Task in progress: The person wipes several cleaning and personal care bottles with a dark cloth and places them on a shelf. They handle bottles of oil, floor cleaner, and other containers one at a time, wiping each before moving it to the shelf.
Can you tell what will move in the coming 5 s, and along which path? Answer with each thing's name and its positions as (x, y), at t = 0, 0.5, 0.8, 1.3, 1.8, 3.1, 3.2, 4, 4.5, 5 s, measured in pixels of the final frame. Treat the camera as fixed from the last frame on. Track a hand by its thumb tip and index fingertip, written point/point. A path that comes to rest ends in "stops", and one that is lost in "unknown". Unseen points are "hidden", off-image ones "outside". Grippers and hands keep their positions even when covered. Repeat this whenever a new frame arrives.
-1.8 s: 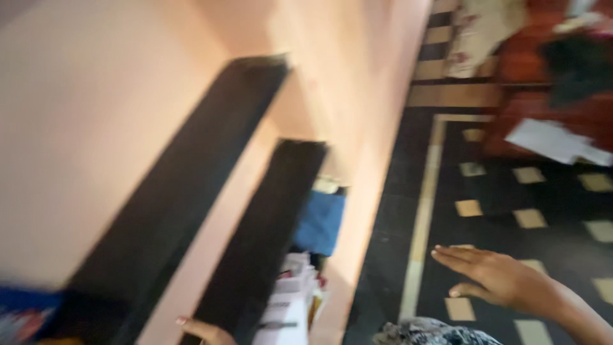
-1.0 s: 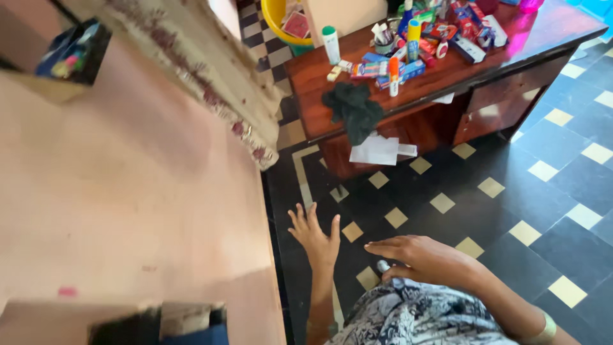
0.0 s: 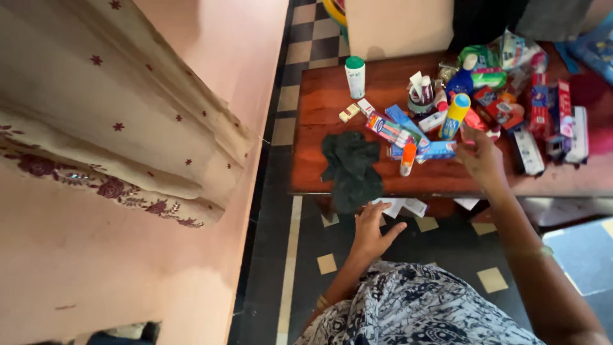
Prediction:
yellow spray can with blue top: (454, 116) (444, 119) (443, 99) (342, 118) (348, 121) stops
blue Ujala bottle with white cap: (461, 80) (461, 80) (461, 80) (461, 80) (461, 80) (441, 80) (419, 82) (293, 173) (301, 165) (347, 171)
dark cloth: (351, 168) (351, 168) (351, 168) (351, 168) (351, 168) (351, 168) (351, 168) (342, 168) (328, 160) (351, 137)
left hand: (404, 226)/(389, 204) (389, 203)/(371, 188) (382, 181)/(367, 169) (347, 166)/(334, 155) (320, 160)/(310, 152) (360, 161)/(353, 151) (361, 156)/(353, 146) (307, 175)/(299, 175) (317, 171)/(308, 170) (347, 165)/(360, 163)
right hand: (454, 148)/(463, 131) (437, 119)/(449, 96) (436, 101)/(450, 76) (341, 121)/(346, 102) (345, 124)/(349, 105) (453, 85)/(451, 79) (435, 86)/(432, 76) (347, 193)/(336, 165) (332, 170)/(332, 160) (356, 135)/(350, 139)

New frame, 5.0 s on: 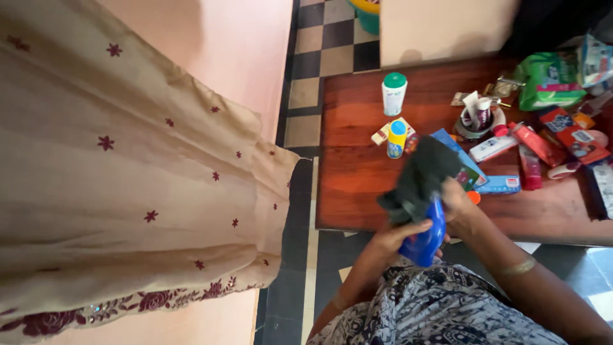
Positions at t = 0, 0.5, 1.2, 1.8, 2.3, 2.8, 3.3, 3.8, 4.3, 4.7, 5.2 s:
blue Ujala bottle with white cap: (425, 235) (415, 202) (392, 211) (397, 203) (423, 225) (371, 179) (389, 184) (360, 177) (357, 177) (363, 190) (398, 264)
dark cloth: (421, 180) (431, 164) (411, 156) (416, 168) (437, 178) (408, 208) (418, 185) (403, 198) (396, 192) (410, 184) (410, 208)
left hand: (426, 227)/(436, 218) (434, 218)/(407, 196) (368, 207)/(384, 181) (397, 209)/(397, 186) (405, 204)/(427, 205) (372, 199)/(383, 192) (391, 195)/(393, 192) (354, 185)/(350, 170) (365, 186)/(348, 173) (366, 199)/(355, 188) (397, 295)/(389, 271)
right hand: (424, 173)/(412, 175) (421, 165)/(434, 152) (397, 198)/(406, 163) (413, 195)/(422, 162) (436, 172)/(414, 159) (401, 243)/(421, 194) (404, 209)/(419, 165) (392, 200)/(395, 187) (380, 197)/(394, 179) (388, 195)/(391, 177) (396, 306)/(411, 266)

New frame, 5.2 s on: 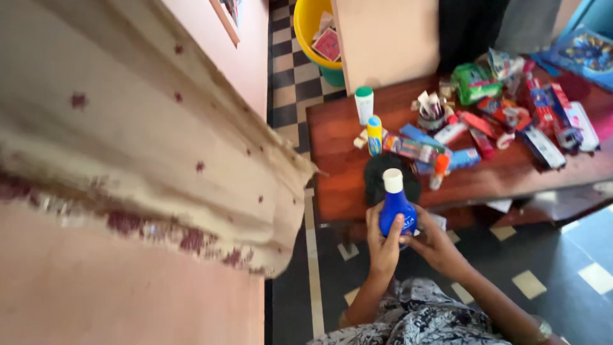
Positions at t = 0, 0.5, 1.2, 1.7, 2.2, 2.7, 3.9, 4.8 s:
blue Ujala bottle with white cap: (397, 208) (426, 331) outside outside hidden hidden hidden hidden
left hand: (399, 218)/(389, 204) outside/(407, 332) outside unknown
right hand: (402, 239)/(407, 206) outside/(439, 315) outside outside unknown

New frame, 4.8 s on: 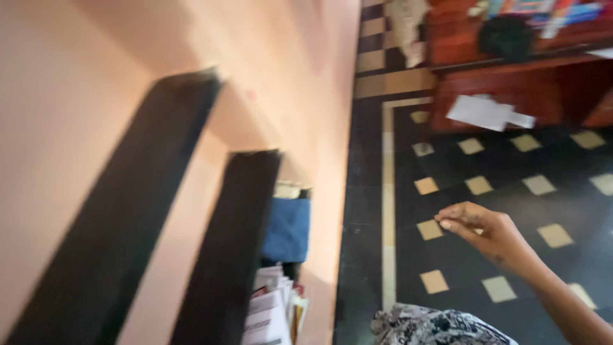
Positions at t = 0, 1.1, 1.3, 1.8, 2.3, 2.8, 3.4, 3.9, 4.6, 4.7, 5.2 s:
dark cloth: (506, 37) (506, 37) (506, 37) (506, 37) (475, 32) (487, 2) outside outside outside outside outside
left hand: (153, 288)/(125, 308) (493, 35)/(477, 27) (495, 18)/(480, 14) outside/(473, 2) (473, 11)/(459, 20) outside outside outside outside outside outside
right hand: (444, 224)/(441, 215) (529, 38)/(521, 40) (535, 8)/(527, 10) (493, 12)/outside (471, 38)/(461, 25) outside outside outside outside outside outside

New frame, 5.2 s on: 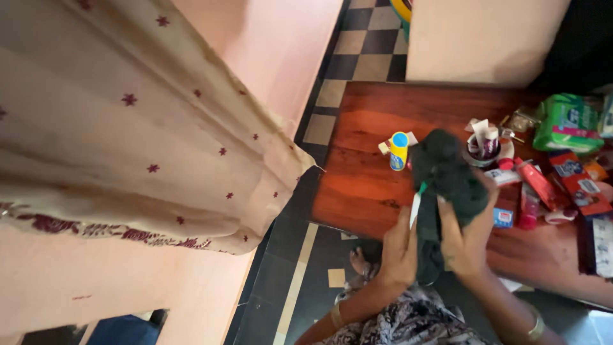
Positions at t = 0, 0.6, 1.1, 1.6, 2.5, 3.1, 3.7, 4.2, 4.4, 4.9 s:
dark cloth: (446, 190) (415, 201) (373, 248) (366, 232) (405, 267) (543, 259) (422, 263) (406, 251) (399, 251) (419, 240)
white powder bottle with green cap: (417, 207) (362, 232) (335, 283) (289, 287) (324, 331) (377, 311) (375, 304) (374, 278) (365, 260) (379, 284)
left hand: (415, 219)/(415, 206) (370, 238)/(378, 211) (348, 255)/(358, 254) (343, 286)/(334, 249) (373, 322)/(378, 299) (402, 311)/(394, 259) (370, 261)/(402, 249) (367, 244)/(400, 235) (354, 234)/(389, 226) (364, 240)/(403, 231)
right hand: (438, 212)/(467, 183) (401, 222)/(418, 193) (372, 239)/(361, 224) (342, 235)/(349, 210) (403, 273)/(419, 236) (462, 237)/(478, 217) (415, 263)/(409, 259) (401, 256)/(403, 247) (397, 265)/(388, 254) (420, 255)/(401, 243)

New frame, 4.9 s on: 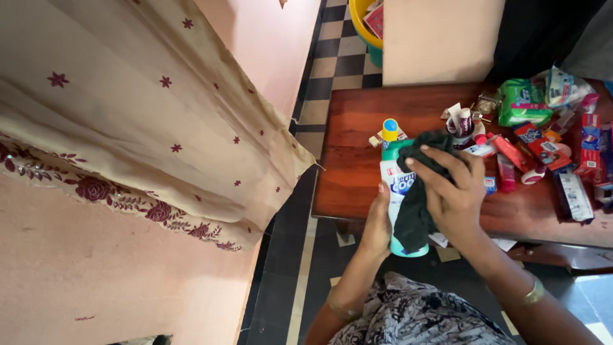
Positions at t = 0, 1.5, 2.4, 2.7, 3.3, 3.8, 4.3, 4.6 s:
dark cloth: (421, 192) (409, 256) (394, 256) (379, 218) (394, 195) stops
white powder bottle with green cap: (400, 196) (369, 201) (346, 194) (321, 194) (325, 214) (356, 275) outside outside
left hand: (378, 186)/(408, 178) (401, 206)/(377, 188) (373, 199)/(349, 178) (342, 197)/(318, 179) (336, 220)/(329, 205) (348, 301)/(342, 274) outside outside
right hand: (427, 182)/(411, 170) (409, 229)/(397, 212) (381, 227)/(378, 219) (367, 226)/(374, 213) (355, 232)/(352, 216) (357, 305)/(364, 280) outside outside

